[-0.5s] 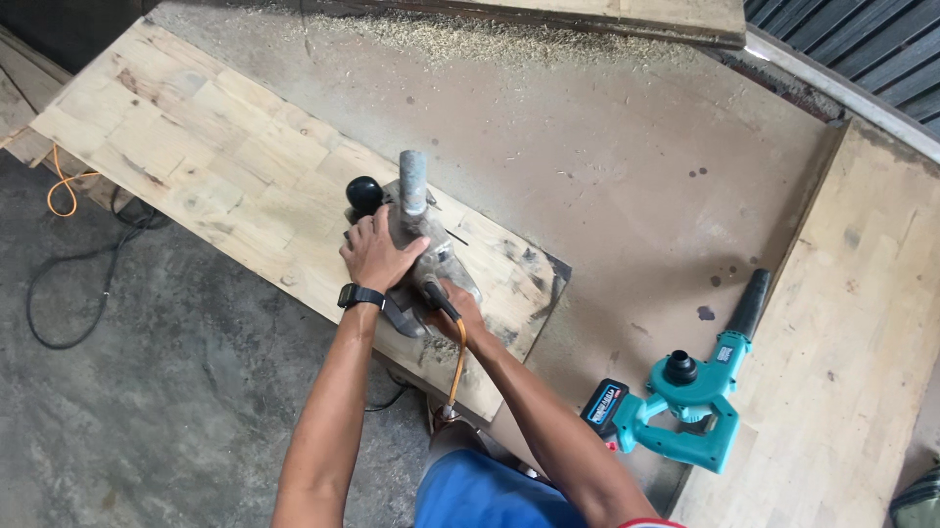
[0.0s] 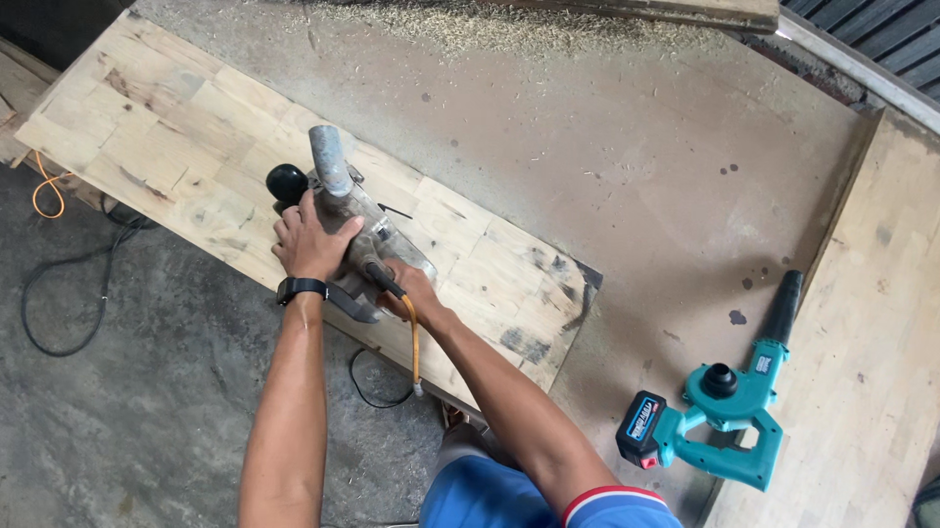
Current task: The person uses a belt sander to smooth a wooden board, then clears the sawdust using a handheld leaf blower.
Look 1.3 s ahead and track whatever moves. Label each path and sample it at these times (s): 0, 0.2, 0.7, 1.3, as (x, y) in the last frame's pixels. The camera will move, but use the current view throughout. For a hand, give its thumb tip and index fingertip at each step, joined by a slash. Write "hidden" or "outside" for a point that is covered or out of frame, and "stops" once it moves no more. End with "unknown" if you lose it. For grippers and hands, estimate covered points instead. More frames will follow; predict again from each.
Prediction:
gray metal belt sander: (352, 235) (333, 224) (304, 196) (307, 195)
left hand: (364, 219)/(312, 192) (343, 203)/(291, 179) (313, 180)/(259, 159) (294, 195)/(261, 172)
right hand: (376, 297)/(379, 278) (359, 285)/(363, 265) (330, 262)/(333, 236) (632, 475)/(655, 462)

